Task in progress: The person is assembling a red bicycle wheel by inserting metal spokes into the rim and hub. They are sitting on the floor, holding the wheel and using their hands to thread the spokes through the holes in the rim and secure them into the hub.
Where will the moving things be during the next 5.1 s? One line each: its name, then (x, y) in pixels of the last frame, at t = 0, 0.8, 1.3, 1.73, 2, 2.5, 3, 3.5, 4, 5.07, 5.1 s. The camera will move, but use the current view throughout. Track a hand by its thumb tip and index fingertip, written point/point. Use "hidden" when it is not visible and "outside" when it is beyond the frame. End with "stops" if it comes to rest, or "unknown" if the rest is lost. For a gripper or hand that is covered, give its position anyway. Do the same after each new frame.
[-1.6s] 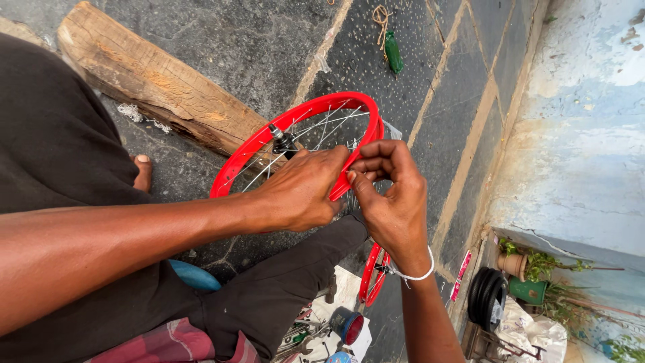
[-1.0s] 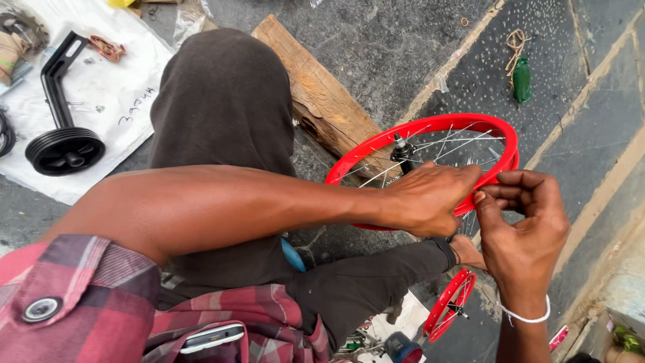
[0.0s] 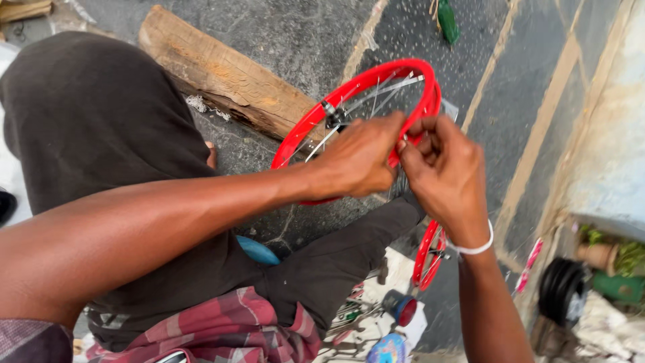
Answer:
red spoked bicycle wheel: (355, 123) (383, 118) (376, 115) (369, 115) (368, 116) (363, 112) (360, 111) (359, 112) (367, 135) (333, 90) (333, 89)
left hand: (384, 163)/(390, 135) (382, 91)/(377, 65) (359, 83)/(357, 56) (355, 88)/(356, 58) (357, 89)/(358, 59) (347, 92)/(340, 91) (366, 90)/(365, 85) (369, 95)/(365, 95) (350, 124)/(347, 111) (350, 82)/(347, 69) (350, 82)/(347, 68)
right hand: (401, 139)/(410, 133) (351, 111)/(353, 99) (350, 107)/(356, 96) (341, 101)/(334, 89) (345, 99)/(331, 94) (374, 148)/(381, 145) (286, 176)/(293, 162) (294, 168)/(296, 161) (264, 163)/(267, 157) (304, 172)/(301, 172) (304, 173)/(301, 172)

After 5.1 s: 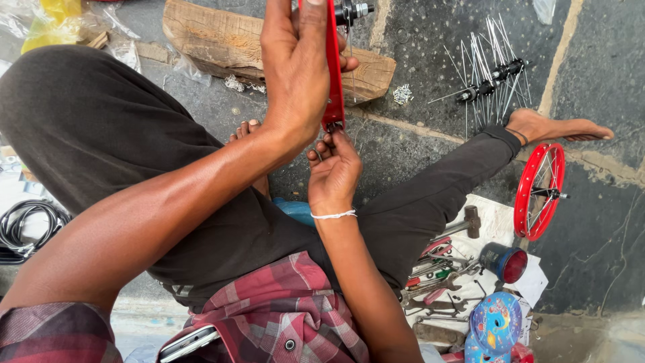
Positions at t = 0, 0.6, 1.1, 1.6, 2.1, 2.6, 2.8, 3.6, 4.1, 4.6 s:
red spoked bicycle wheel: (331, 25) (329, 24) (335, 27) (342, 27) (322, 31) (322, 30) (323, 32) (368, 32) (360, 34) (361, 33)
left hand: (316, 1)/outside (317, 4)/outside (317, 1)/outside (311, 7)/(317, 6) (308, 8)/(315, 11) (303, 9)/(311, 14) (303, 9)/(309, 17) (386, 74)/(360, 5) (390, 85)/outside (388, 69)/outside
right hand: (340, 133)/(338, 134) (341, 134)/(335, 133) (335, 133)/(330, 134) (328, 143)/(325, 137) (332, 123)/(332, 119) (333, 123)/(332, 118) (336, 124)/(336, 118) (367, 88)/(358, 80) (362, 90)/(363, 73) (360, 78)/(364, 76)

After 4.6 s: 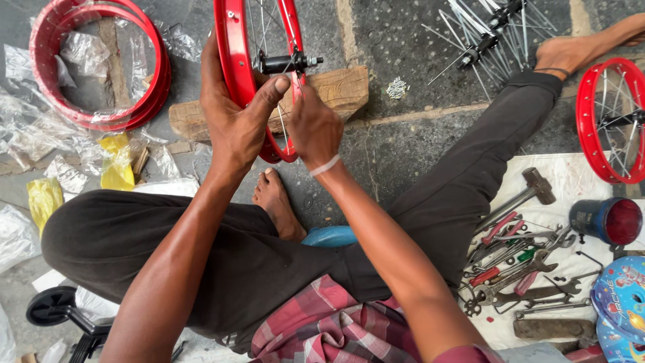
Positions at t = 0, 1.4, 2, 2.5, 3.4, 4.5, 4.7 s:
red spoked bicycle wheel: (264, 63) (255, 65) (247, 72) (244, 49) (243, 84) (245, 92) (243, 91)
left hand: (284, 83)/(226, 31) (280, 91)/(257, 42) (267, 114)/(253, 52) (268, 116)/(243, 50) (279, 121)/(259, 69) (277, 118)/(266, 80) (278, 117)/(264, 75)
right hand: (295, 97)/(299, 93) (275, 82)/(280, 85) (322, 78)/(318, 75) (403, 100)/(405, 91) (253, 56)/(235, 25) (255, 64)/(264, 54) (257, 62)/(267, 56)

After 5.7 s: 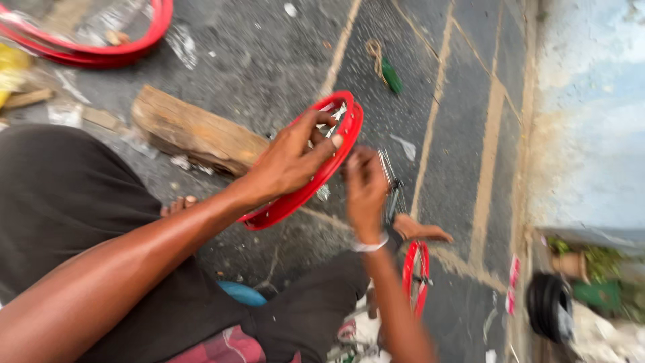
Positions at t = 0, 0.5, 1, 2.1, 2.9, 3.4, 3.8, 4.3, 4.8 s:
red spoked bicycle wheel: (304, 159) (283, 203) (302, 218) (301, 223) (329, 117) (325, 117) (330, 110) (314, 122) (299, 126)
small silver spoke nipple: hidden hidden hidden hidden hidden hidden hidden (354, 128) (331, 133)
left hand: (340, 153)/(334, 128) (320, 171)/(336, 154) (306, 183)/(317, 169) (293, 183)/(294, 196) (320, 155)/(321, 117) (324, 156)/(318, 119) (334, 153)/(325, 115) (331, 168)/(323, 135) (328, 172)/(322, 141)
right hand: (354, 154)/(351, 148) (297, 204)/(299, 191) (291, 220)/(299, 207) (289, 225)/(298, 209) (351, 128)/(352, 124) (320, 184)/(323, 182) (326, 183)/(332, 182) (360, 128)/(360, 120) (334, 133)/(340, 111)

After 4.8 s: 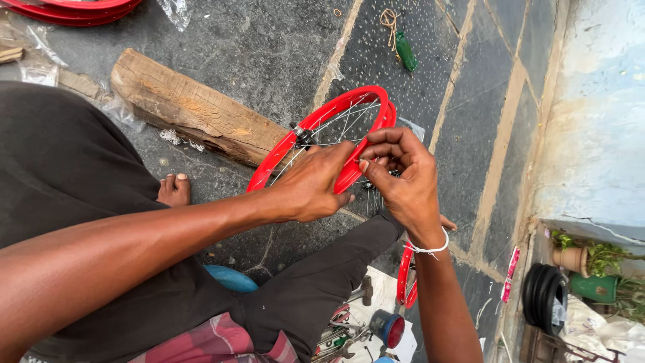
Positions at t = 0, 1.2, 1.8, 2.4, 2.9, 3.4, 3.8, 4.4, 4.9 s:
red spoked bicycle wheel: (321, 146) (318, 146) (316, 145) (330, 137) (335, 139) (323, 143) (318, 141) (323, 131) (324, 128)
left hand: (350, 200)/(345, 165) (342, 192)/(349, 164) (342, 189)/(348, 162) (342, 155)/(339, 122) (313, 123)/(316, 103) (293, 115)/(296, 96) (292, 117)/(293, 97) (300, 116)/(282, 125) (333, 165)/(327, 124)
right hand: (362, 161)/(371, 137) (359, 160)/(365, 161) (356, 159)/(366, 160) (369, 141)/(368, 142) (312, 137)/(307, 120) (295, 126)/(284, 115) (277, 124)/(272, 117) (346, 149)/(355, 145) (302, 169)/(304, 162)

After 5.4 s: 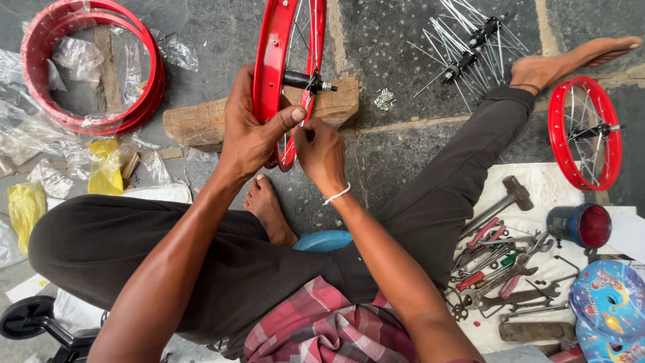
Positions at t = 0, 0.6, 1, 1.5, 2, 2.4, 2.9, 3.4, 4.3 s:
red spoked bicycle wheel: (289, 76) (288, 76) (285, 74) (262, 88) (274, 51) (280, 55) (261, 90) (262, 101) (267, 100)
left hand: (304, 111)/(277, 77) (305, 113)/(289, 71) (302, 106)/(280, 69) (297, 105)/(269, 62) (303, 108)/(275, 75) (313, 113)/(286, 83) (311, 120)/(286, 91) (309, 124)/(287, 97) (304, 123)/(294, 97)
right hand: (297, 126)/(304, 132) (301, 94)/(299, 90) (292, 92)/(290, 88) (365, 98)/(368, 95) (379, 102)/(377, 95) (372, 57)/(372, 62) (281, 81)/(263, 45) (284, 91)/(274, 64) (286, 97)/(288, 82)

